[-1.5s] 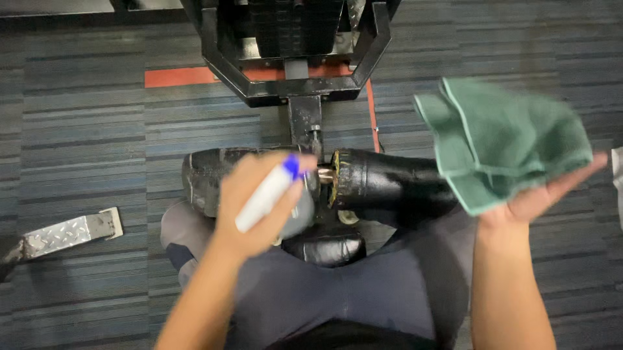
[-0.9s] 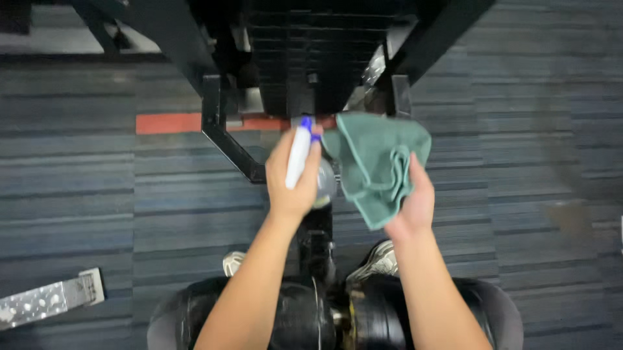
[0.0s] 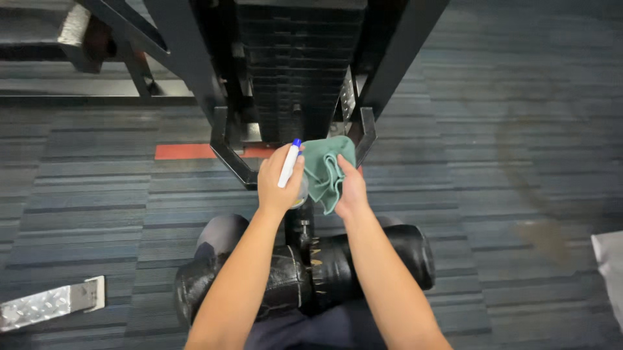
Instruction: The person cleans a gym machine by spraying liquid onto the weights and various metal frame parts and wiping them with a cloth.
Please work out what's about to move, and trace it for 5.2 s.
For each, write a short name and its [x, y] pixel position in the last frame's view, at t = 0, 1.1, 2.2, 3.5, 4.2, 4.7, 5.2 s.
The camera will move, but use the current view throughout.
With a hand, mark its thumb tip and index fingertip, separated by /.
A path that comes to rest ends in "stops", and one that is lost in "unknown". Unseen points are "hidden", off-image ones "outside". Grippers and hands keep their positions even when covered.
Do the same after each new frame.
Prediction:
clear spray bottle with white and blue nozzle: [293, 173] [283, 144] [320, 184] [289, 173] [276, 150] [266, 150] [276, 198]
green microfiber cloth: [327, 169] [332, 150] [331, 149] [335, 147] [340, 147] [344, 146] [384, 76]
left hand: [303, 162]/[298, 152] [297, 140]/[300, 131] [339, 187]/[338, 176] [311, 171]/[303, 169] [293, 138]/[286, 141] [276, 137]/[268, 141] [306, 199]/[304, 193]
right hand: [342, 160]/[332, 160] [368, 143]/[342, 134] [351, 135]/[343, 133] [363, 140]/[351, 134] [369, 143]/[356, 133] [378, 141]/[366, 129] [382, 75]/[387, 85]

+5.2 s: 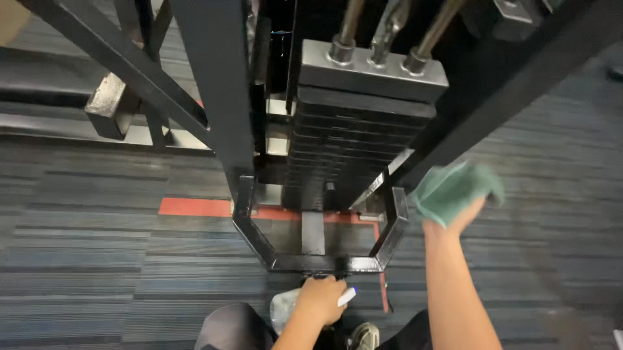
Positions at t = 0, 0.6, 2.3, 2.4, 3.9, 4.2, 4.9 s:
clear spray bottle with white and blue nozzle: [310, 303] [311, 309] [313, 312] [315, 317] stops
green microfiber cloth: [454, 191] [319, 99] [309, 162] [303, 184] [363, 178] hidden hidden
left hand: [346, 310]/[342, 298] [342, 313]/[343, 299] [346, 318]/[348, 306] [347, 323]/[352, 308] [340, 332]/[348, 318] [338, 328]/[348, 316] [340, 337]/[350, 317]
right hand: [453, 190]/[456, 200] [309, 122]/[294, 107] [320, 156]/[302, 155] [288, 194]/[285, 184] [361, 188]/[355, 175] unknown

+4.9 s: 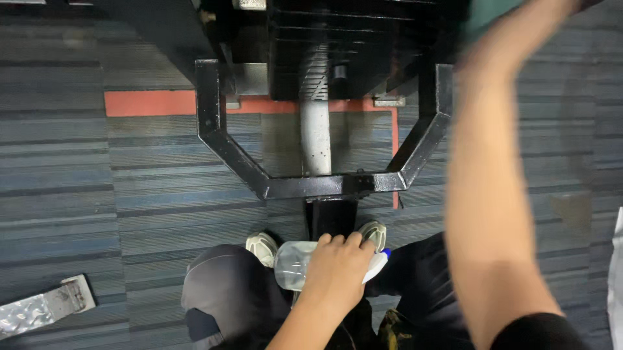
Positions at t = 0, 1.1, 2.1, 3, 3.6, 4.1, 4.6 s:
clear spray bottle with white and blue nozzle: [322, 266] [317, 267] [315, 275] [320, 286] [312, 273] [313, 268] [347, 259]
green microfiber cloth: hidden [349, 69] [303, 104] [340, 105] outside outside hidden
left hand: [355, 283]/[368, 261] [351, 279]/[362, 259] [354, 284]/[360, 267] [369, 277]/[363, 274] [350, 294]/[356, 270] [350, 276]/[356, 264] [387, 272]/[392, 245]

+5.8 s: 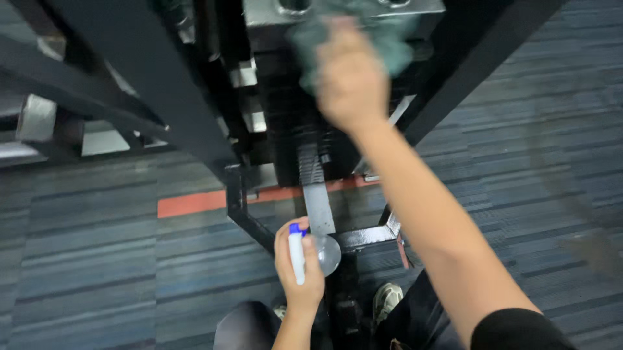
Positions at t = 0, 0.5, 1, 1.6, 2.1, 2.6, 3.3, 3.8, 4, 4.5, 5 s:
clear spray bottle with white and blue nozzle: [310, 254] [316, 257] [319, 254] [352, 290] [342, 273] [344, 275] [345, 277] [337, 277] [336, 276] [316, 285] [311, 284]
green microfiber cloth: [352, 44] [383, 61] [384, 178] [389, 256] [369, 248] [368, 244] [383, 265] [384, 216] [372, 222] [409, 209] [370, 223]
left hand: [307, 245]/[307, 233] [316, 244]/[318, 231] [318, 239]/[320, 230] [381, 288]/[373, 276] [364, 267]/[360, 258] [360, 265]/[361, 257] [363, 268]/[363, 262] [363, 277]/[350, 271] [365, 275]/[351, 272] [345, 282]/[341, 268] [341, 284]/[339, 269]
right hand: [329, 75]/[321, 53] [346, 96]/[342, 72] [415, 147]/[408, 145] [394, 238]/[383, 228] [481, 198]/[435, 179] [457, 197]/[445, 216] [380, 261]/[384, 269] [405, 204]/[388, 206] [396, 209]/[376, 217] [386, 224]/[388, 206] [367, 239]/[356, 224]

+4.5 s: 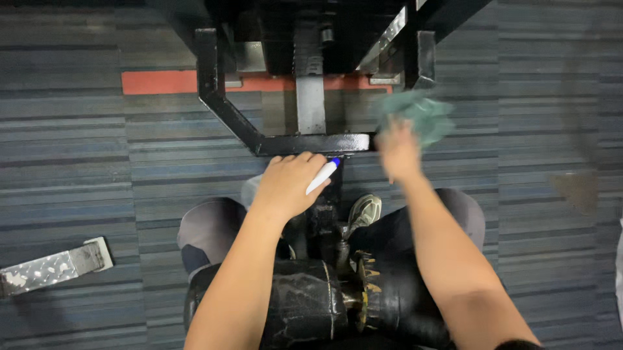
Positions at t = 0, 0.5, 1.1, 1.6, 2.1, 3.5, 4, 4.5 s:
clear spray bottle with white and blue nozzle: [292, 187] [287, 186] [291, 186] [294, 188] [294, 190] [294, 197] stops
green microfiber cloth: [414, 117] [365, 128] [390, 110] [446, 95] [426, 57] [438, 71] [389, 103] [423, 47]
left hand: [326, 188]/[323, 173] [320, 189]/[321, 173] [322, 191]/[322, 176] [325, 193]/[326, 179] [326, 198]/[330, 182] [327, 205]/[331, 190] [324, 206]/[331, 190] [321, 210]/[330, 193]
right hand: [383, 132]/[391, 110] [358, 146]/[349, 128] [396, 137]/[396, 110] [427, 111]/[426, 102] [404, 79]/[407, 60] [426, 62]/[419, 75] [409, 104]/[386, 110] [415, 69]/[421, 55]

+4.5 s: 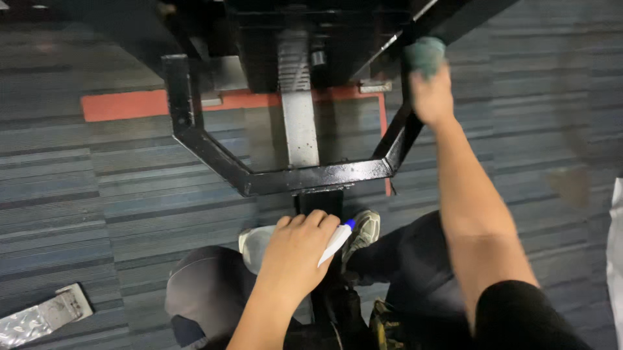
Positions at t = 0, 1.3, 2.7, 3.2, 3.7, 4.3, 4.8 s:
clear spray bottle with white and blue nozzle: [294, 247] [241, 221] [238, 220] [246, 222] [276, 227] [260, 227] [286, 221]
green microfiber cloth: [425, 56] [173, 81] [207, 154] [203, 98] [336, 164] [356, 163] [322, 242]
left hand: [326, 257]/[335, 237] [275, 196]/[263, 180] [266, 209]/[262, 180] [283, 216]/[277, 187] [298, 211]/[282, 190] [263, 199]/[261, 188] [297, 195]/[298, 187]
right hand: [418, 82]/[423, 64] [164, 128]/[159, 81] [211, 171]/[211, 138] [186, 94]/[206, 109] [342, 182]/[339, 168] [358, 203]/[343, 176] [339, 265]/[316, 275]

